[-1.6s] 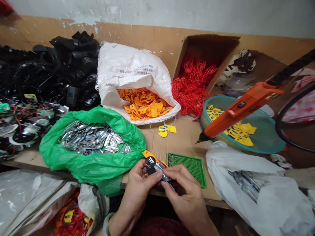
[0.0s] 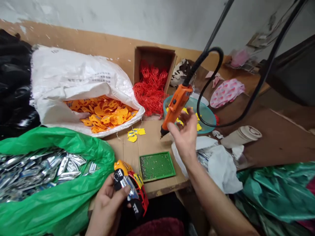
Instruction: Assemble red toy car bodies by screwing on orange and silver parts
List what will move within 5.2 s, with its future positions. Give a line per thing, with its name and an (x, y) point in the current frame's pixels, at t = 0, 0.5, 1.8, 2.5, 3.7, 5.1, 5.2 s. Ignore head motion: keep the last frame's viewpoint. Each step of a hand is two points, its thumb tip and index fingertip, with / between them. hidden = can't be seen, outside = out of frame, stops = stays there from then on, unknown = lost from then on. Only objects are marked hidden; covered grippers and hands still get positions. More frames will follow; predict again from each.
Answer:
orange electric screwdriver: (176, 108) (193, 119) (192, 151) (154, 140) (142, 146) (200, 149) (200, 149)
left hand: (133, 184)/(127, 173) (133, 183)/(128, 173) (136, 182)/(130, 175) (135, 185)/(131, 176) (137, 182)/(131, 179) (137, 186)/(132, 178) (137, 187)/(133, 178)
right hand: (167, 125)/(180, 111) (177, 133)/(178, 123) (172, 160)/(172, 154) (140, 155)/(139, 147) (122, 169)/(127, 162) (182, 154)/(183, 149) (181, 154)/(182, 149)

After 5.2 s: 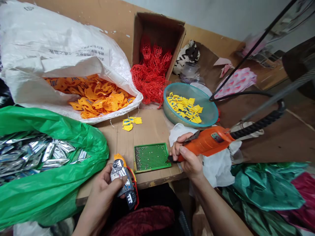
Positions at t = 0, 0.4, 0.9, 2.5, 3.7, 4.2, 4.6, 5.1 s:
red, orange and black toy car body: (125, 182) (126, 181) (124, 183) (123, 185) (64, 218) outside outside (74, 208)
silver side trim piece: hidden hidden hidden hidden hidden hidden (58, 163) (94, 173)
orange electric screwdriver: (203, 143) (224, 133) (180, 140) hidden (180, 93) stops
left hand: (129, 177)/(125, 167) (128, 175)/(124, 166) (129, 174)/(124, 168) (128, 175)/(122, 172) (56, 227)/(78, 192) (7, 234)/(35, 206) (9, 235)/(39, 206) (71, 202)/(80, 186)
right hand: (180, 147)/(181, 141) (190, 143)/(187, 135) (140, 168)/(139, 154) unknown

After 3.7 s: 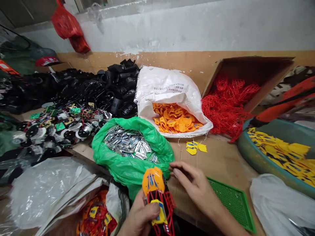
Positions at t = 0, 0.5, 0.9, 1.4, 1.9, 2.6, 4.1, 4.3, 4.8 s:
red, orange and black toy car body: (157, 200) (135, 194) (136, 197) (160, 198) (170, 198) (171, 197) (190, 195) (187, 195) (179, 197)
silver side trim piece: hidden hidden (148, 157) (174, 179) (179, 189) (180, 193) (192, 197) (188, 196) (179, 197)
green perforated screw tray: (230, 203) (230, 203) (230, 203) (230, 203) (230, 203) (230, 203) (221, 199) (221, 197) (220, 191)
left hand: (159, 203)/(161, 187) (134, 187)/(137, 179) (135, 188)/(139, 180) (164, 192)/(160, 183) (175, 192)/(168, 182) (176, 194)/(172, 183) (199, 197)/(189, 184) (194, 195)/(187, 182) (187, 196)/(179, 182)
right hand: (171, 170)/(166, 168) (147, 149)/(147, 148) (149, 157)/(148, 159) (176, 179)/(170, 175) (188, 198)/(176, 185) (184, 203)/(176, 187) (248, 207)/(243, 201) (248, 205)/(244, 208) (245, 198)/(236, 198)

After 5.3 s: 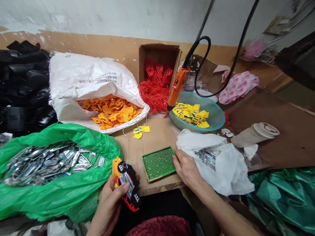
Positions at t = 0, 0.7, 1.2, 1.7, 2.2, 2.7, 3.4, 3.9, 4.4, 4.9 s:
red, orange and black toy car body: (126, 184) (124, 184) (124, 184) (124, 184) (125, 184) (124, 184) (132, 173) stops
silver side trim piece: (127, 184) (125, 183) (125, 184) (124, 183) (125, 183) (125, 184) (133, 173) stops
orange electric screwdriver: (178, 88) (178, 88) (178, 88) (178, 88) (178, 88) (178, 88) (176, 88) (176, 125) (168, 131) (167, 133)
green perforated screw tray: (160, 163) (161, 157) (159, 162) (161, 157) (159, 158) (162, 161) (164, 164) stops
left hand: (129, 180)/(127, 170) (127, 180)/(126, 170) (127, 181)/(127, 170) (127, 180)/(127, 170) (127, 180)/(127, 170) (128, 180)/(127, 170) (135, 171)/(133, 166) (135, 171)/(135, 168) stops
right hand: (175, 155)/(173, 158) (175, 153)/(174, 158) (175, 154)/(176, 159) (175, 153)/(176, 158) (172, 153)/(171, 157) (176, 156)/(175, 160) (165, 101)/(170, 92) (164, 133)/(166, 129) (156, 138)/(159, 134) (155, 140)/(158, 136)

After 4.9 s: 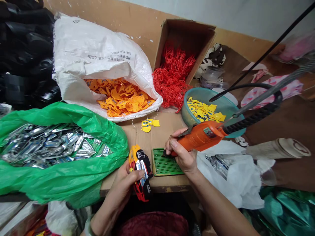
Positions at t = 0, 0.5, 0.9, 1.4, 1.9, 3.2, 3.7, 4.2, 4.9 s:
orange electric screwdriver: (198, 138) (198, 138) (201, 137) (190, 135) (189, 135) (200, 135) (202, 137) (198, 135) (187, 131)
right hand: (172, 141)/(175, 136) (172, 141)/(175, 137) (174, 139)/(176, 135) (167, 139)/(169, 135) (165, 138)/(168, 134) (163, 144)/(164, 136) (160, 149)/(162, 140) (164, 147)/(164, 139) (166, 134)/(167, 130)

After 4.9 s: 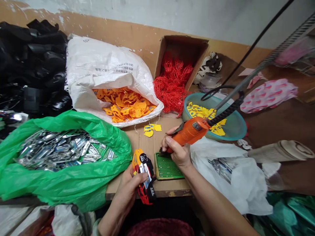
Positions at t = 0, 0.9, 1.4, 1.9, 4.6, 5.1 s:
orange electric screwdriver: (187, 134) (208, 148) (200, 153) (201, 158) (229, 74) (229, 74)
right hand: (167, 137)/(168, 133) (178, 156)/(177, 146) (171, 160)/(172, 151) (168, 167)/(168, 157) (160, 112)/(156, 108) (163, 91)/(165, 88)

